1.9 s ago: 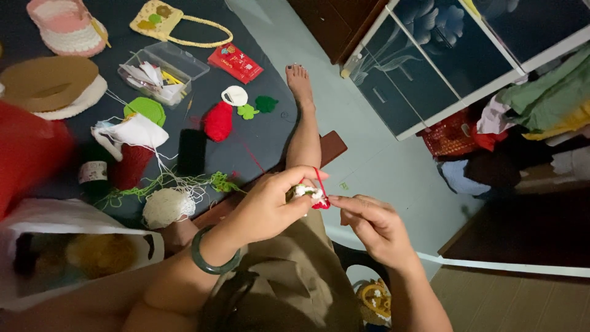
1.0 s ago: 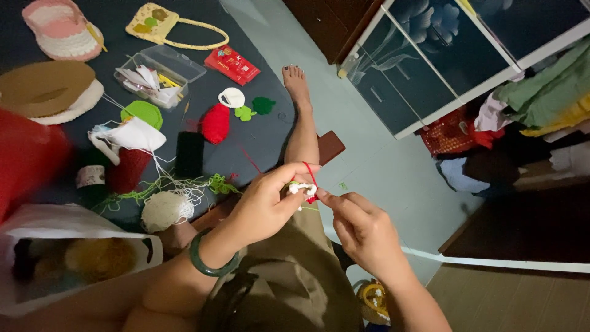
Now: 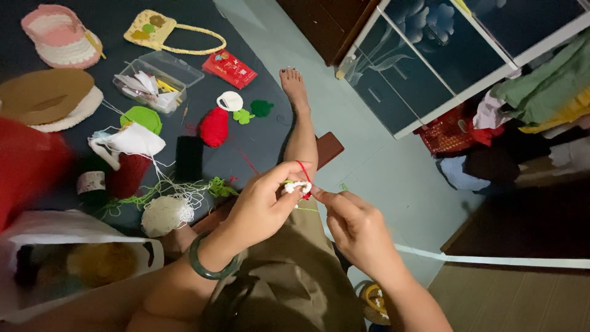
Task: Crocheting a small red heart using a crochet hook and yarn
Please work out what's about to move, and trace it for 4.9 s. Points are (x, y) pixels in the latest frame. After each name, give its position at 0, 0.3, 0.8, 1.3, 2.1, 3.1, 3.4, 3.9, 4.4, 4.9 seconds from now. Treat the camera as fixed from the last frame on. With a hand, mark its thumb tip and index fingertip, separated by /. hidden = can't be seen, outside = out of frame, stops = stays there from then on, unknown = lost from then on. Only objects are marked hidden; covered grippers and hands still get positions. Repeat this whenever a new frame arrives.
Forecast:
left hand: (298, 193)/(305, 171) (303, 188)/(308, 170) (303, 198)/(309, 170) (300, 192)/(310, 176) (300, 197)/(315, 170) (295, 197)/(310, 170) (307, 206)/(311, 180) (307, 208)/(320, 180) (317, 198)/(319, 167) (315, 201)/(314, 165)
right hand: (334, 216)/(315, 196) (332, 203)/(314, 191) (330, 210)/(324, 194) (339, 212)/(322, 189) (345, 220)/(320, 190) (339, 220)/(311, 195) (333, 215)/(317, 199) (335, 211)/(318, 194) (329, 200)/(333, 181) (335, 209)/(348, 186)

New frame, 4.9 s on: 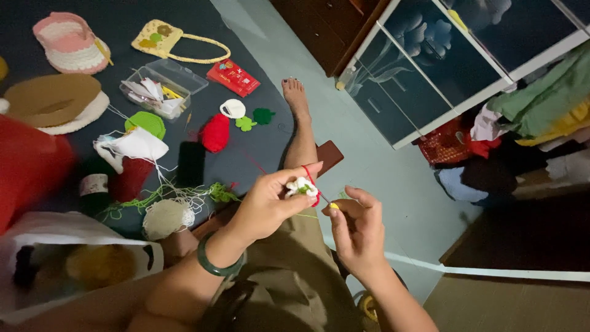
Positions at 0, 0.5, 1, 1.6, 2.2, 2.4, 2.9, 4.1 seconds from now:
small red, white and green crochet piece: (304, 190) (304, 193) (307, 197) (307, 206) (306, 208) (303, 203) (302, 197) (301, 190)
left hand: (316, 203)/(316, 168) (297, 203)/(318, 195) (319, 211)/(323, 182) (313, 205)/(316, 197) (300, 206)/(315, 198) (301, 203)/(314, 197) (299, 202)/(311, 184) (298, 196)/(303, 179)
right hand: (336, 211)/(349, 188) (337, 222)/(345, 194) (337, 209)/(324, 191) (333, 216)/(321, 202) (346, 213)/(321, 205) (346, 213)/(315, 203) (339, 224)/(316, 204) (332, 224)/(313, 195)

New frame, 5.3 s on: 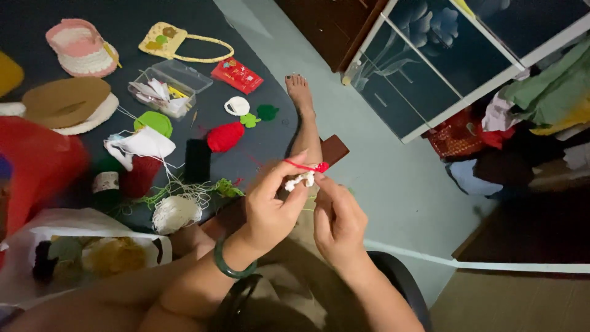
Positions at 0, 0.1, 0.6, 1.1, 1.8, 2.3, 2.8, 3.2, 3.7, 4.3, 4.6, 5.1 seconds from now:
small red, white and green crochet piece: (306, 177) (309, 179) (313, 186) (322, 179) (322, 189) (321, 189) (308, 196) (304, 193) (307, 199) (317, 196) (314, 202) (309, 205)
left hand: (305, 177)/(306, 163) (307, 177)/(310, 167) (310, 196)/(313, 175) (322, 182)/(327, 167) (320, 192)/(324, 158) (321, 196)/(324, 176) (304, 193)/(313, 195) (306, 190)/(312, 188) (306, 204)/(320, 168) (318, 201)/(325, 161) (311, 205)/(321, 163) (306, 205)/(325, 175)
right hand: (327, 196)/(317, 175) (329, 200)/(318, 177) (338, 197)/(324, 180) (344, 196)/(336, 174) (337, 203)/(335, 185) (336, 203)/(335, 189) (349, 205)/(319, 186) (342, 213)/(322, 194) (340, 213)/(322, 193) (336, 202)/(344, 181) (337, 214)/(353, 190) (341, 220)/(360, 193)

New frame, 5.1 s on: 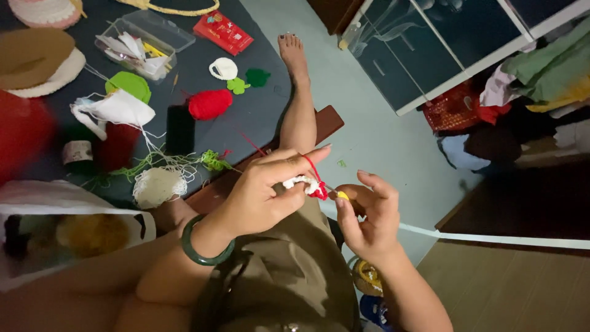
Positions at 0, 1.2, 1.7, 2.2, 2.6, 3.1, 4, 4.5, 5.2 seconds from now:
small red, white and green crochet piece: (309, 186) (303, 173) (304, 173) (309, 184) (315, 188) (311, 193) (304, 184) (306, 179) (309, 168)
yellow-handled crochet hook: (341, 195) (337, 190) (332, 199) (333, 195) (331, 189) hidden hidden hidden (318, 180)
left hand: (305, 186)/(328, 153) (318, 194)/(327, 148) (304, 189)/(330, 151) (324, 199)/(328, 162) (320, 183)/(324, 170) (306, 190)/(318, 181) (307, 184)/(317, 175) (305, 176)/(311, 171) (303, 169)/(314, 160)
right hand: (341, 201)/(364, 173) (342, 196)/(361, 169) (339, 203)/(342, 170) (341, 196)/(326, 173) (336, 197)/(322, 181) (348, 197)/(324, 188) (343, 199)/(317, 189) (340, 195)/(317, 180) (327, 184)/(314, 167)

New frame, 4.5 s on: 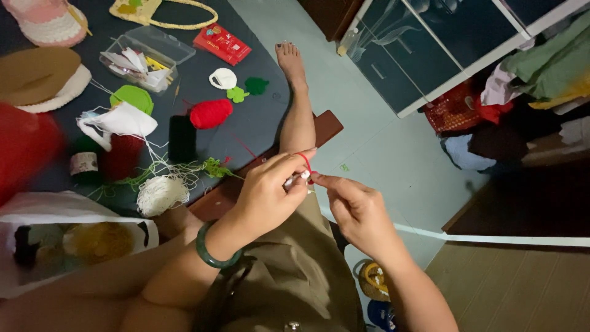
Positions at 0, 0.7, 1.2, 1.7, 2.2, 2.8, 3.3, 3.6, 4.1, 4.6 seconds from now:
small red, white and green crochet piece: (304, 180) (307, 169) (315, 164) (317, 171) (308, 169) (300, 178) (312, 185) (309, 176) (306, 179) (301, 181)
yellow-handled crochet hook: hidden (316, 181) hidden hidden hidden (325, 191) (321, 188) (326, 183) (328, 180) (325, 189)
left hand: (304, 177)/(309, 172) (301, 171)/(312, 161) (309, 166)/(315, 160) (312, 180)/(311, 151) (301, 168)/(312, 164) (312, 187)/(319, 158) (310, 185)/(324, 176) (316, 183)/(316, 143) (313, 185)/(315, 144) (305, 193)/(317, 156)
right hand: (338, 194)/(315, 181) (326, 185)/(313, 168) (327, 185)/(318, 165) (330, 186)/(322, 170) (333, 189)/(314, 165) (332, 195)/(316, 173) (328, 191)/(320, 178) (331, 187)/(333, 171) (337, 190)/(330, 180) (339, 196)/(327, 196)

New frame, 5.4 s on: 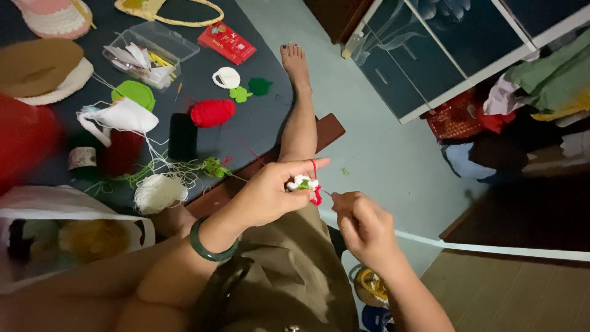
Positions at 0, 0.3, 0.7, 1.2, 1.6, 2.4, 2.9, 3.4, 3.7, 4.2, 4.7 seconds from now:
small red, white and green crochet piece: (306, 186) (304, 186) (312, 191) (315, 196) (310, 199) (312, 188) (312, 184) (313, 187) (316, 176) (327, 174) (335, 178)
yellow-handled crochet hook: (331, 195) (328, 199) (334, 208) (329, 199) hidden hidden hidden hidden hidden hidden hidden
left hand: (310, 198)/(325, 161) (300, 196)/(332, 165) (316, 202)/(330, 176) (311, 189)/(321, 182) (306, 188)/(315, 185) (306, 185)/(314, 179) (307, 180)/(313, 175) (304, 179)/(313, 176) (309, 174)/(316, 174) (312, 179)/(314, 155) (318, 189)/(321, 149)
right hand: (344, 203)/(337, 212) (343, 206)/(334, 216) (343, 205)/(330, 187) (334, 203)/(320, 189) (342, 207)/(317, 193) (335, 203)/(315, 190) (336, 201)/(316, 187) (333, 200)/(313, 188) (332, 198)/(315, 186) (327, 201)/(321, 184) (331, 204)/(325, 190)

